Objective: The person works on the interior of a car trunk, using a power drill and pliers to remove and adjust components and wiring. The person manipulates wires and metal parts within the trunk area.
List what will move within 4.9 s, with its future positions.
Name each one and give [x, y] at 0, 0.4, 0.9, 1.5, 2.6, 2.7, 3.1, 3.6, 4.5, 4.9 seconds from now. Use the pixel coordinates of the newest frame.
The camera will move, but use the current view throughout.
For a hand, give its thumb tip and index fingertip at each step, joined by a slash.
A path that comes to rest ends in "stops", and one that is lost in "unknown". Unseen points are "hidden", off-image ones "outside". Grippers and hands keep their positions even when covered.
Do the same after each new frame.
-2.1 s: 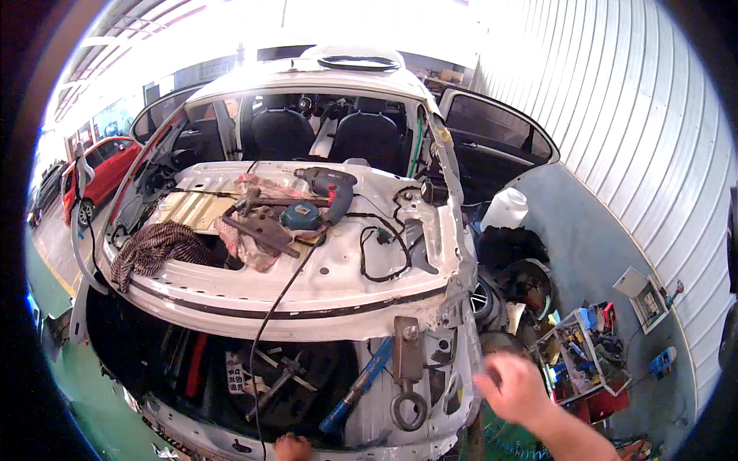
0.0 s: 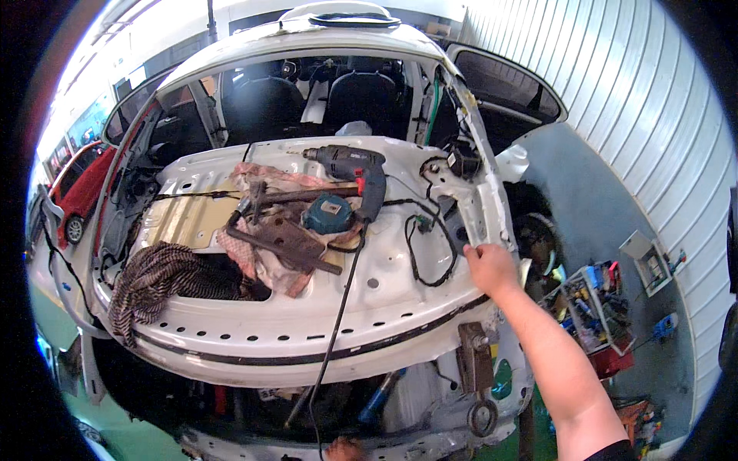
left hand: [355, 443]/[344, 441] [410, 443]/[419, 433] [414, 230]/[416, 223] [413, 243]/[417, 236] [406, 252]/[401, 247] [408, 253]/[405, 248] [408, 255]/[409, 246] stops
right hand: [467, 247]/[476, 261] [456, 248]/[463, 260] [457, 252]/[463, 265] [531, 366]/[536, 350] [504, 456]/[510, 438] [504, 457]/[511, 439] [506, 459]/[516, 439] [507, 460]/[516, 442] [530, 430]/[536, 415] [508, 339]/[482, 339]

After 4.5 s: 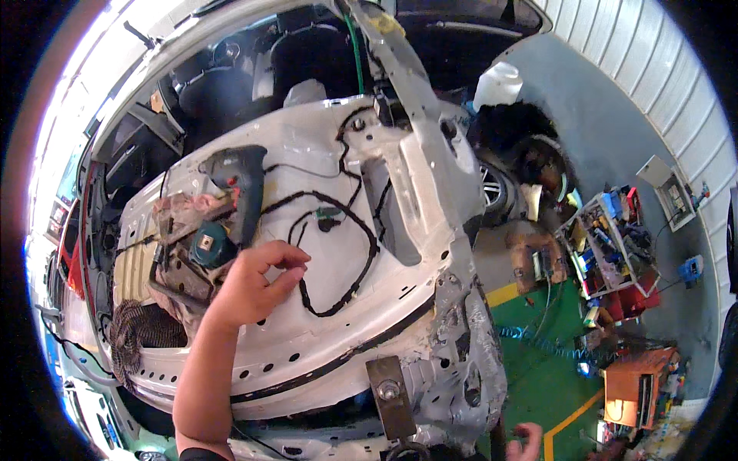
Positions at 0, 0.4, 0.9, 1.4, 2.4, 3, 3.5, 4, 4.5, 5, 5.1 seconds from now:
left hand: [298, 273]/[304, 260] [305, 271]/[309, 257] [314, 272]/[317, 257] [310, 272]/[314, 258] [313, 262]/[316, 248] [317, 259]/[321, 246] [317, 259]/[321, 246] [313, 259]/[315, 248] stops
right hand: [507, 444]/[519, 425] [468, 355]/[438, 350] [448, 313]/[437, 301] [438, 323]/[431, 314] [419, 336]/[412, 325] [425, 324]/[421, 325] [424, 327]/[418, 316] [421, 328]/[412, 321] [457, 305]/[440, 295] stops

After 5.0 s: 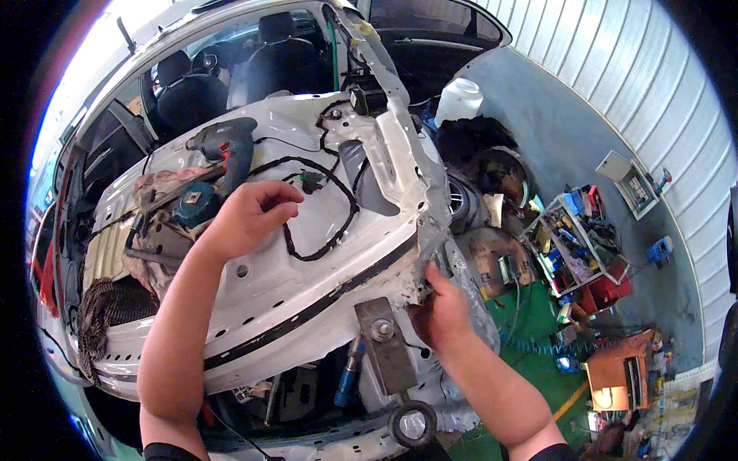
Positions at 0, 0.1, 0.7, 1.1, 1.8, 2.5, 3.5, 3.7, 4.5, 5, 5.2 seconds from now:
left hand: [292, 209]/[296, 203] [293, 209]/[298, 202] [298, 209]/[298, 202] [302, 209]/[304, 202] [291, 251]/[311, 242] [297, 251]/[301, 247] [304, 238]/[305, 233] stops
right hand: [431, 262]/[412, 257] [431, 262]/[414, 259] [434, 261]/[416, 258] [436, 261]/[415, 255] [438, 263]/[420, 258] [450, 272]/[431, 266] [450, 265]/[431, 263] stops

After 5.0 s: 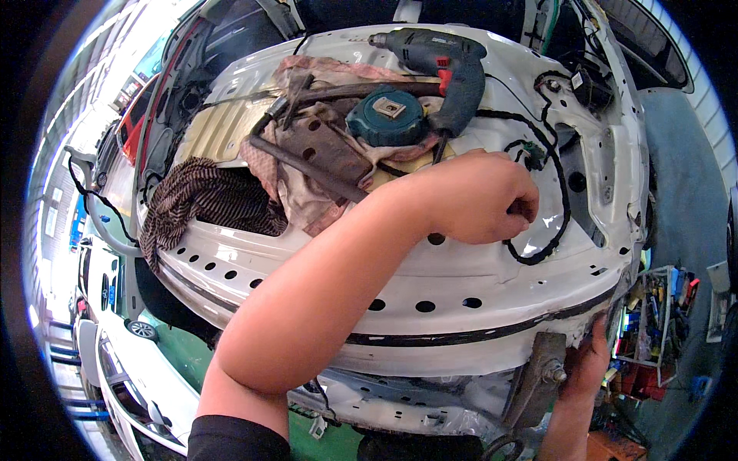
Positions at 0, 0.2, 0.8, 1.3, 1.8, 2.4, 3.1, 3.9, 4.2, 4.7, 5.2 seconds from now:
left hand: [518, 227]/[518, 219] [519, 226]/[519, 218] [520, 227]/[520, 218] [520, 225]/[519, 218] [524, 223]/[522, 215] [522, 223]/[520, 213] [529, 432]/[548, 424] [373, 392]/[423, 354] [330, 394]/[404, 361] [377, 389]/[427, 355] [421, 399]/[464, 349]
right hand: [605, 316]/[587, 297] [606, 316]/[588, 296] [606, 316]/[588, 297] [606, 316]/[587, 299] [608, 316]/[588, 299] [606, 311]/[587, 296] [625, 288]/[623, 280] [543, 237]/[553, 236] [547, 236]/[556, 237] [549, 235]/[555, 235] [547, 252]/[552, 234]

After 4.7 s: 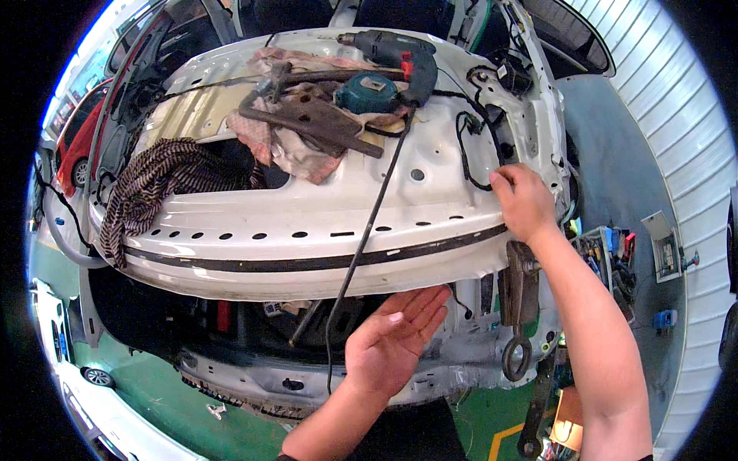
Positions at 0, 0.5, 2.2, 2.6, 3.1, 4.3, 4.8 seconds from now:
left hand: [396, 316]/[426, 281] [434, 319]/[448, 280] [454, 273]/[464, 270] [460, 267]/[468, 285] [455, 273]/[459, 278] [450, 272]/[452, 266] [449, 271]/[451, 268]

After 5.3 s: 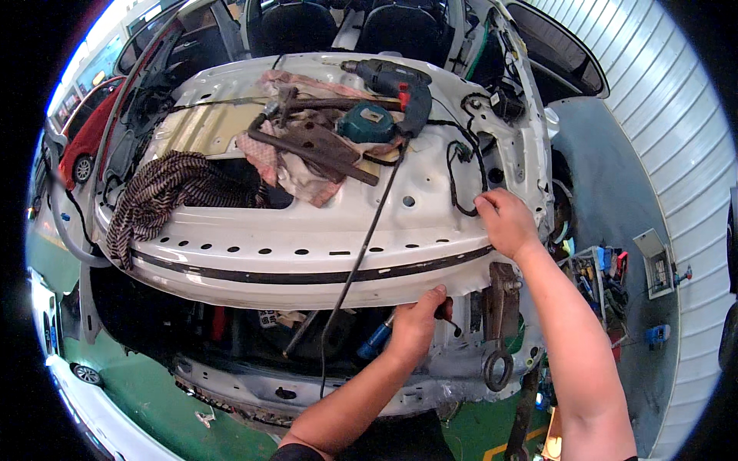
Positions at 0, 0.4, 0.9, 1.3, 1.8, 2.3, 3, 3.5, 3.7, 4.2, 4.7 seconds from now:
black power cord of the drill: [351, 278] [351, 278] [351, 278] [351, 278] [333, 282] [278, 272] [347, 314] [319, 384] [296, 382] [296, 360] [236, 433]
left hand: [441, 288]/[444, 287] [410, 308]/[431, 292] [365, 331]/[393, 297] [321, 337]/[350, 302] [283, 359]/[246, 336] [219, 329]/[217, 322] [335, 437]/[332, 433] outside outside [265, 426]/[261, 427] [208, 439]/[208, 437]
right hand: [479, 201]/[482, 203] [479, 202]/[482, 204] [480, 202]/[482, 203] [481, 201]/[483, 202] [481, 203]/[484, 204] [481, 202]/[484, 203] [490, 184]/[493, 180] [499, 156]/[497, 150] [492, 152]/[492, 145] [501, 153]/[499, 146] [522, 159]/[517, 162]

